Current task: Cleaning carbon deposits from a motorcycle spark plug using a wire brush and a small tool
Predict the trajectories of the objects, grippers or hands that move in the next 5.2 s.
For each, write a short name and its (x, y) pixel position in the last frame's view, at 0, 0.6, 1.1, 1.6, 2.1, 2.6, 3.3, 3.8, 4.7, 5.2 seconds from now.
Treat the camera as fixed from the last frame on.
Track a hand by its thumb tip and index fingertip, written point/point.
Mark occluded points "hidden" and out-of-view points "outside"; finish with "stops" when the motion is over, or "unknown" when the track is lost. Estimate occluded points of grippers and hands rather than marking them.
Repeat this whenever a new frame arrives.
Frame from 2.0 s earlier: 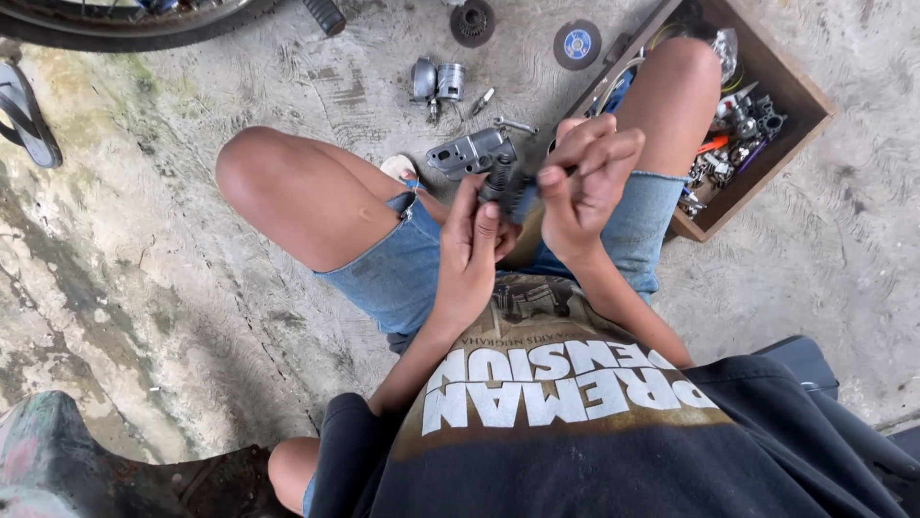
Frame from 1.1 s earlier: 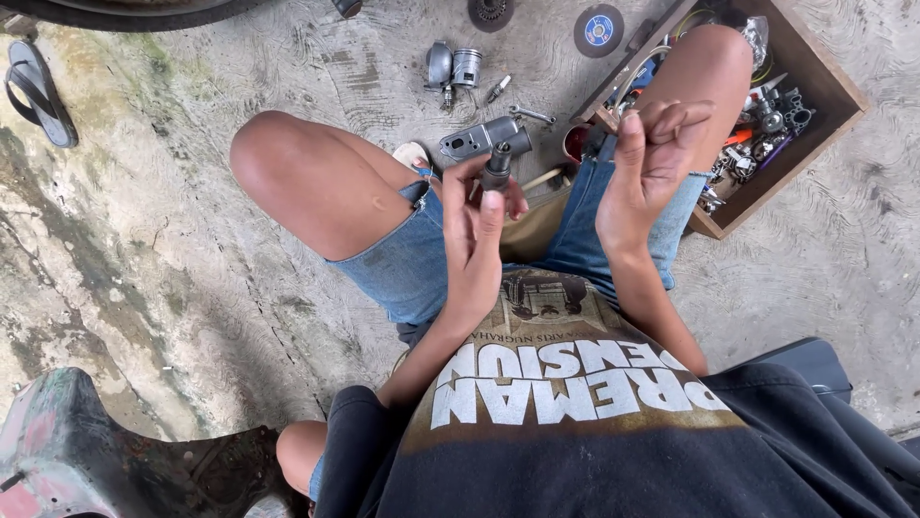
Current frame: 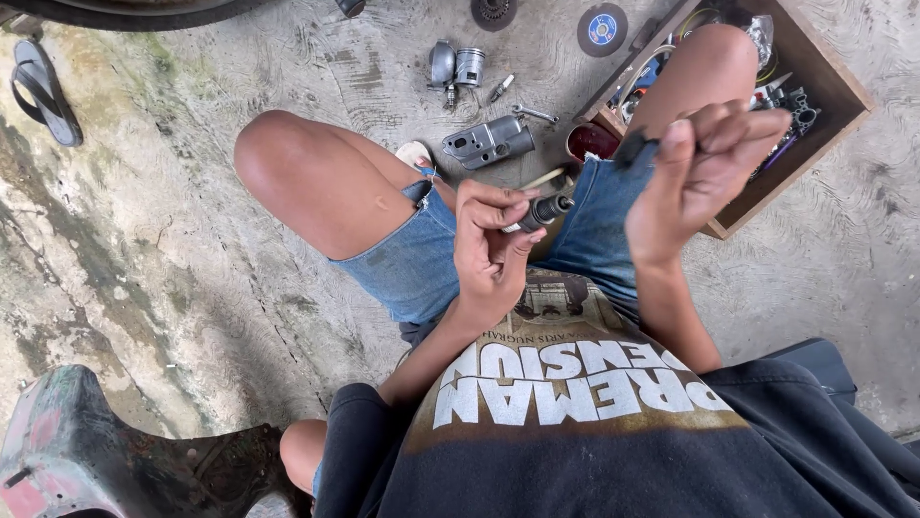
spark plug with dark threaded end: (535, 216) (538, 217) (530, 214) (519, 206) (521, 202) (528, 198) (517, 181) (521, 185) (520, 188) (489, 146)
blue-handled wire brush: (673, 142) (672, 176) (691, 140) (728, 86) (600, 140) (615, 125) (642, 131) (639, 153) (595, 156) (587, 136)
left hand: (533, 228)/(515, 218) (530, 219)/(514, 227) (526, 221)/(513, 220) (519, 217)/(506, 207) (523, 218)/(505, 200) (506, 210)/(518, 198) (513, 201)/(513, 179) (521, 204)/(528, 172) (510, 201)/(521, 163) (486, 171)/(499, 181)
right hand: (681, 125)/(715, 147) (652, 140)/(722, 138) (663, 101)/(710, 94) (646, 85)/(677, 93) (585, 109)/(619, 95) (603, 111)/(640, 108) (609, 114)/(637, 123) (583, 171)/(629, 144) (528, 173)/(539, 155) (568, 142)/(572, 114)

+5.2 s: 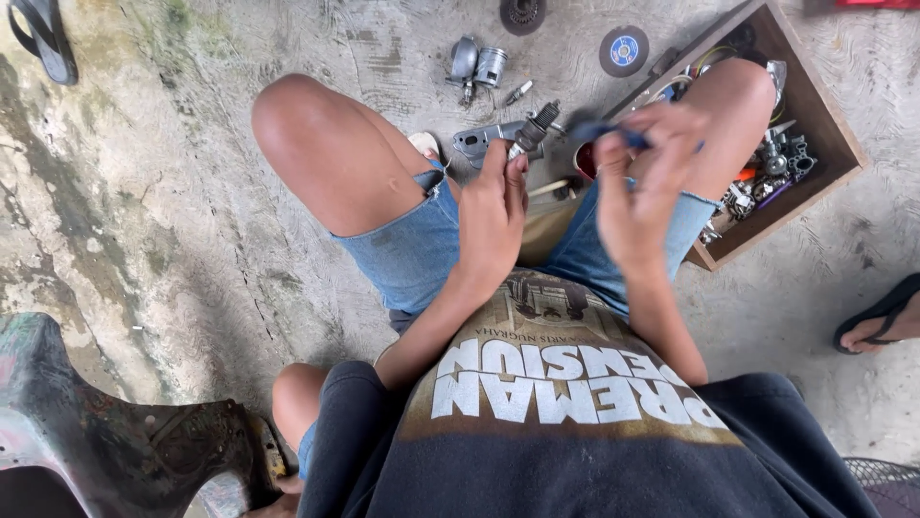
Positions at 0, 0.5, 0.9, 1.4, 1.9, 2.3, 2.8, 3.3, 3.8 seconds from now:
spark plug with dark threaded end: (528, 137) (545, 140) (511, 146) (525, 154) (540, 166) (543, 160) (574, 183) (559, 165) (539, 161)
blue-handled wire brush: (632, 138) (597, 173) (628, 172) (625, 166) (671, 156) (671, 114) (646, 147) (608, 149) (666, 138)
left hand: (521, 161)/(531, 174) (516, 174)/(541, 166) (496, 169)/(519, 179) (511, 175)/(542, 175) (519, 181)/(530, 220) (525, 174)/(526, 205) (550, 187)/(545, 223) (550, 191)/(578, 195) (530, 182)/(552, 207)
right hand: (615, 141)/(618, 115) (561, 165)/(569, 167) (576, 158)/(584, 165) (580, 147)/(589, 161) (621, 146)/(633, 155) (637, 106)/(653, 103) (584, 173)/(577, 139) (572, 176)/(589, 106) (589, 140)/(616, 146)

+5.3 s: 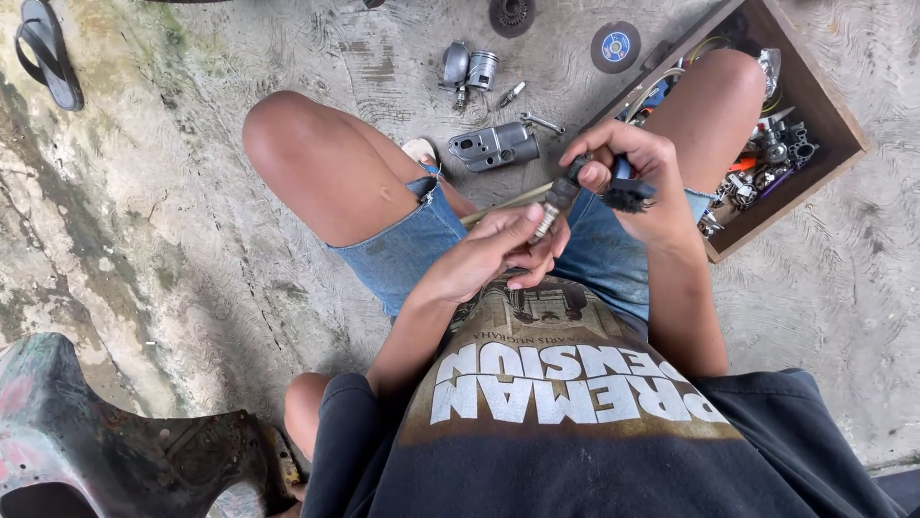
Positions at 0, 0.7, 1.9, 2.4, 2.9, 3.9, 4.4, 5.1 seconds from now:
spark plug with dark threaded end: (561, 197) (532, 155) (516, 148) (519, 151) (512, 149) (540, 171) (544, 172) (536, 177)
blue-handled wire brush: (624, 176) (596, 164) hidden hidden (711, 418) (650, 160) (641, 156) (652, 155)
left hand: (535, 199)/(550, 248) (557, 165)/(459, 107) (522, 170)/(450, 113) (524, 171)/(472, 126) (515, 170)/(482, 129) (528, 192)/(493, 199) (534, 195)/(502, 205) (531, 189)/(520, 193)
right hand: (571, 170)/(569, 158) (570, 139)/(544, 142) unknown

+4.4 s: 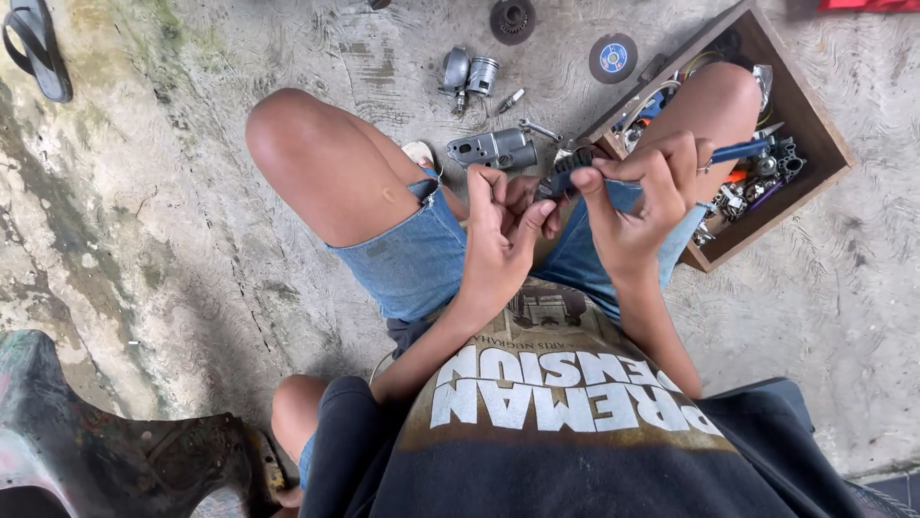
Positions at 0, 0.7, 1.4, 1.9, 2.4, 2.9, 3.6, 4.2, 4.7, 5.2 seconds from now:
spark plug with dark threaded end: (553, 178) (545, 183) (550, 184) (563, 171) (548, 172) (559, 158) (515, 153) (515, 150) (520, 147) (520, 162)
blue-handled wire brush: (653, 167) (664, 166) (652, 174) (643, 186) (641, 192) (645, 159) (655, 121) (606, 148) (594, 147) (622, 156)
left hand: (542, 202)/(510, 210) (539, 195)/(529, 199) (549, 196)/(530, 203) (565, 200)/(539, 202) (556, 195)/(534, 194) (556, 179)/(530, 188) (526, 179)/(504, 156) (518, 171)/(501, 155) (522, 171)/(510, 153) (524, 179)/(512, 166)
right hand: (572, 168)/(601, 177) (555, 160)/(582, 173) (577, 160)/(593, 169) (592, 178)/(601, 181) (555, 180)/(577, 182) (564, 143)/(585, 151) (585, 109)/(608, 126) (534, 141)/(568, 147) (526, 152)/(547, 148) (563, 141)/(581, 146)

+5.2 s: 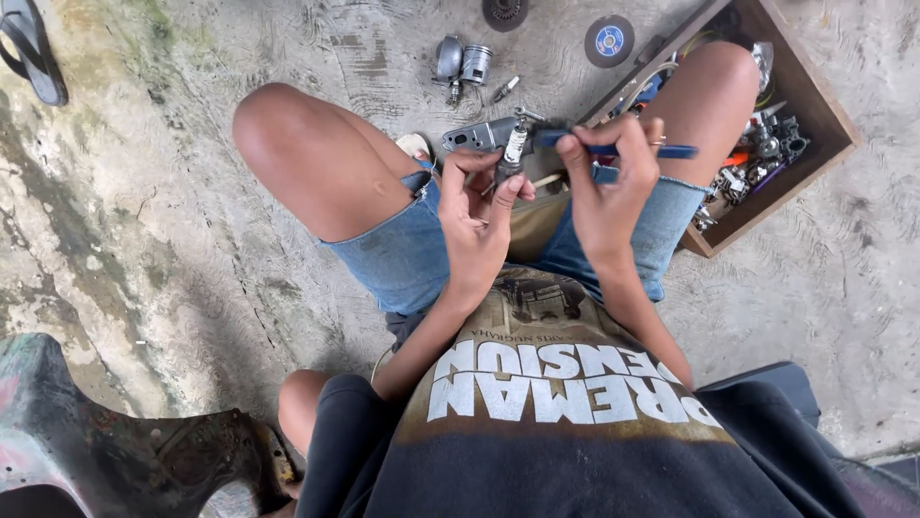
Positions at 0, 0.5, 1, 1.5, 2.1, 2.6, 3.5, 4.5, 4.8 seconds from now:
spark plug with dark threaded end: (512, 155) (518, 153) (534, 175) (540, 185) (543, 181) (529, 168) (529, 176) (572, 164) (553, 162)
blue-handled wire brush: (614, 147) (608, 154) (648, 157) (641, 160) (656, 155) (643, 170) (712, 132) (643, 151) (615, 131)
left hand: (516, 173)/(503, 160) (522, 176)/(511, 161) (533, 194)/(525, 177) (536, 201)/(531, 183) (542, 199)/(527, 173) (541, 196)/(489, 156) (533, 194)/(486, 161) (545, 203)/(562, 205) (535, 192)/(550, 195)
right hand: (554, 134)/(573, 138) (558, 139)/(576, 144) (580, 145)/(596, 149) (571, 151)/(589, 154) (601, 143)/(614, 145) (588, 153)/(603, 170) (641, 111)/(657, 129) (597, 140)/(590, 138) (580, 172)/(609, 105)

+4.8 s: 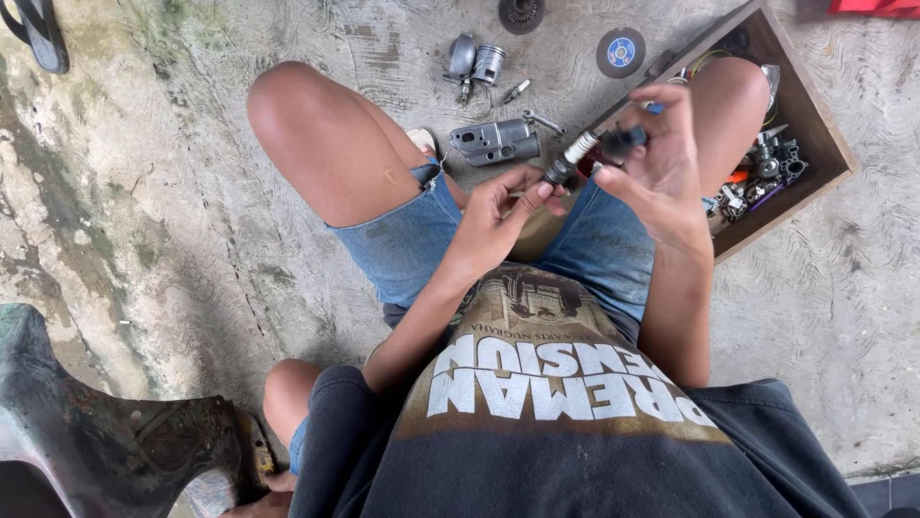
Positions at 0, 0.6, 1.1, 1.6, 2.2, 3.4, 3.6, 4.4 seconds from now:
spark plug with dark threaded end: (568, 160) (541, 139) (543, 150) (554, 156) (570, 170) (520, 144) (539, 149) (546, 154)
blue-handled wire brush: (632, 132) (650, 169) (728, 142) (622, 147) (625, 156) (643, 160) (653, 140) (652, 111)
left hand: (549, 188)/(563, 193) (519, 165)/(536, 162) (520, 167)/(530, 155) (529, 169)/(532, 152) (549, 195)/(558, 202) (503, 157)/(521, 159) (528, 174)/(548, 182) (524, 178)/(546, 191)
right hand: (594, 171)/(627, 106) (573, 150)/(593, 159) (668, 104)/(665, 141) (581, 166)/(592, 126) (578, 155)/(583, 146) (585, 138)/(599, 144) (595, 119)/(611, 135) (649, 120)/(640, 101)

